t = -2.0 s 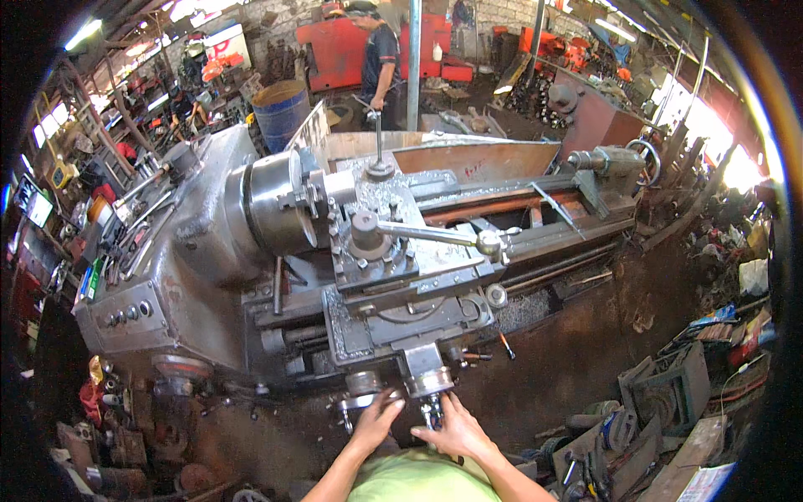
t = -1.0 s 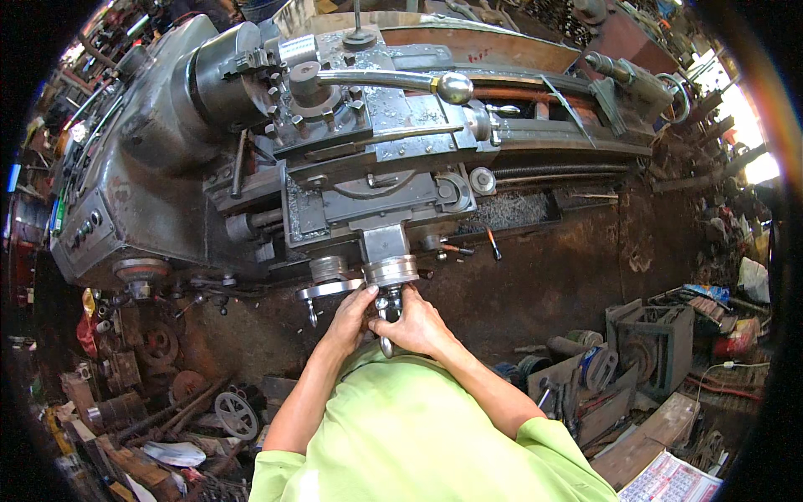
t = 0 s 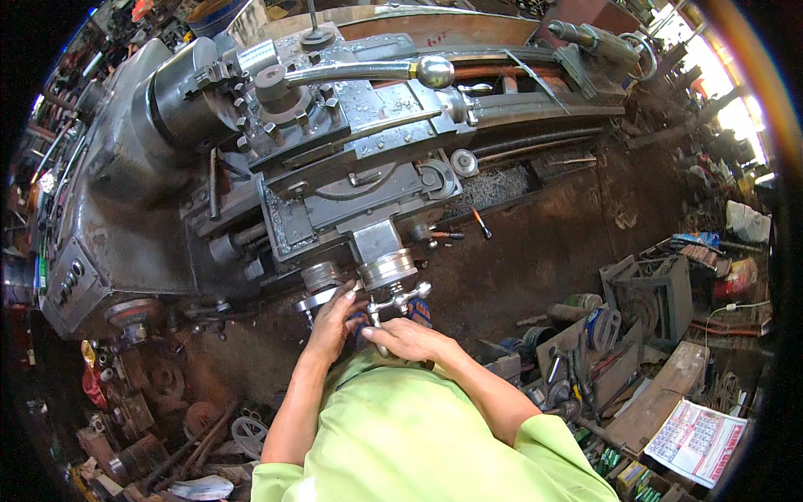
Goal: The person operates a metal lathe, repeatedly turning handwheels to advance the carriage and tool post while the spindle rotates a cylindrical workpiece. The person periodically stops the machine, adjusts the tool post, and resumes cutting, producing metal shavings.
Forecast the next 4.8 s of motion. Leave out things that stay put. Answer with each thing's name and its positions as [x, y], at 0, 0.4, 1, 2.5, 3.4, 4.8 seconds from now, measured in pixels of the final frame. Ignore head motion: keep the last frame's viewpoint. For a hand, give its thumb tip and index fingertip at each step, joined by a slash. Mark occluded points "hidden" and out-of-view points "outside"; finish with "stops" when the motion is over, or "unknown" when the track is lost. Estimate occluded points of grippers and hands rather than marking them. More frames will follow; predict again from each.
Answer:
left hand: [349, 293]/[356, 283] [329, 298]/[337, 290] [361, 292]/[368, 281] [391, 279]/[383, 268] stops
right hand: [370, 331]/[381, 337] [403, 332]/[416, 329] [431, 304]/[436, 287] [401, 284]/[390, 278] stops

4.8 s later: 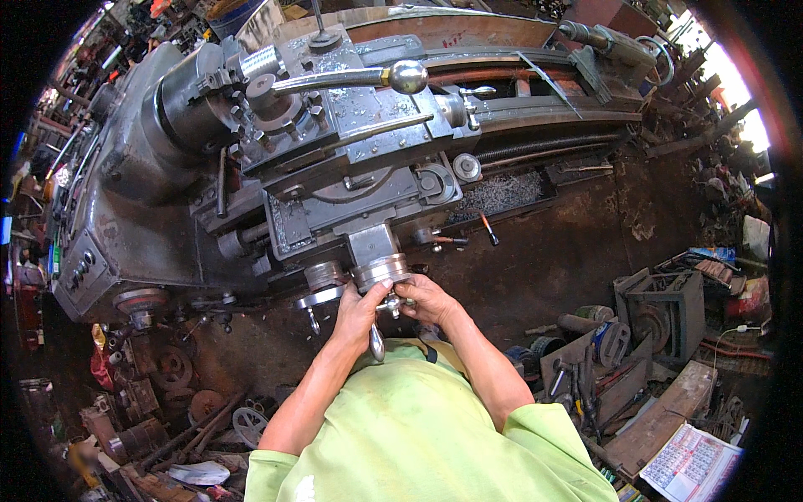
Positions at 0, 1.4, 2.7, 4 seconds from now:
chrome cross-slide crank handwheel: [390, 300] [400, 314] [427, 299] [438, 298]
orange lever with black grip: [489, 231] [500, 185] hidden hidden
left hand: [385, 281]/[378, 271] [312, 348]/[317, 348] [98, 261]/[81, 255] [105, 247]/[90, 242]
right hand: [396, 286]/[386, 284] [485, 183]/[489, 185] [408, 318]/[425, 286] [388, 316]/[418, 282]

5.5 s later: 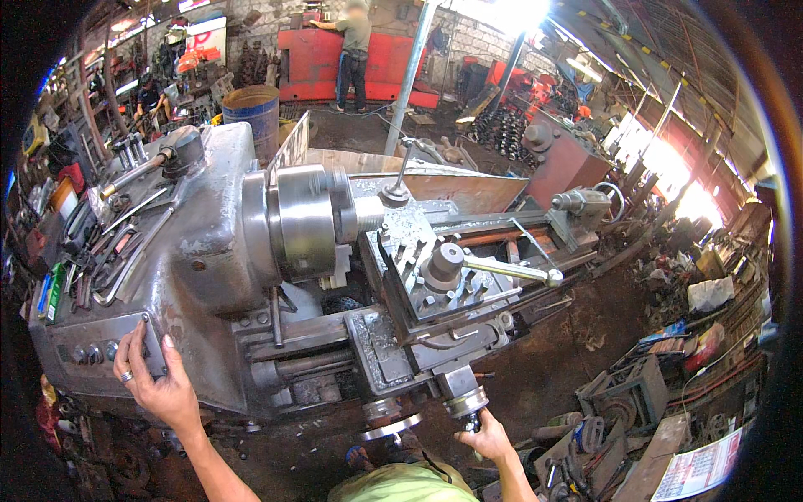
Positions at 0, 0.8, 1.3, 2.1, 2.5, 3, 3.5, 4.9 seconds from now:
orange lever with black grip: hidden hidden hidden hidden [515, 371] [503, 341] [495, 368] [495, 368]
left hand: [159, 340]/[138, 326] [156, 342]/[135, 326] [151, 342]/[130, 327] [149, 336]/[130, 321] [143, 324]/[115, 309] [136, 327]/[106, 311] [143, 328]/[112, 311] [155, 332]/[131, 315]
right hand: [458, 434]/[473, 411] [460, 435]/[475, 409] [457, 443]/[465, 455] [458, 434]/[468, 433] [498, 374]/[510, 365] [493, 345]/[496, 343] [486, 403]/[493, 394] [473, 425]/[456, 435]

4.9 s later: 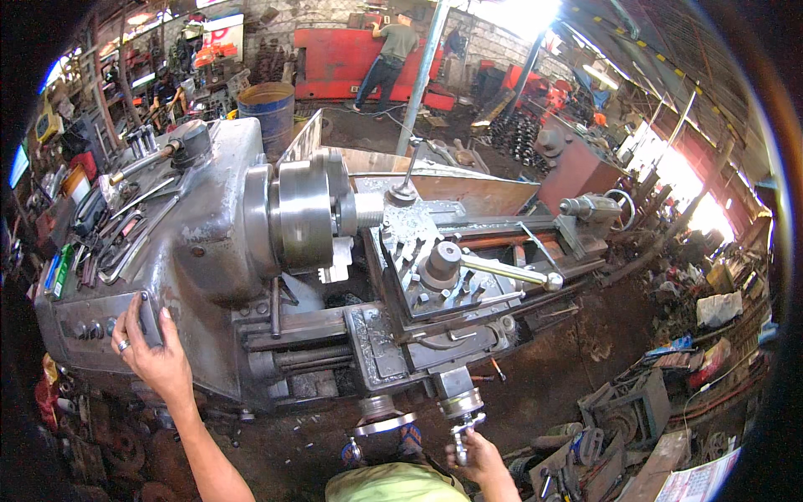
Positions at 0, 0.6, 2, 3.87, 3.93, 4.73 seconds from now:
right hand: [471, 428]/[453, 438] [467, 444]/[478, 416] [457, 430]/[472, 413] [443, 441]/[460, 425] [441, 439]/[457, 423] [450, 438]/[454, 417]

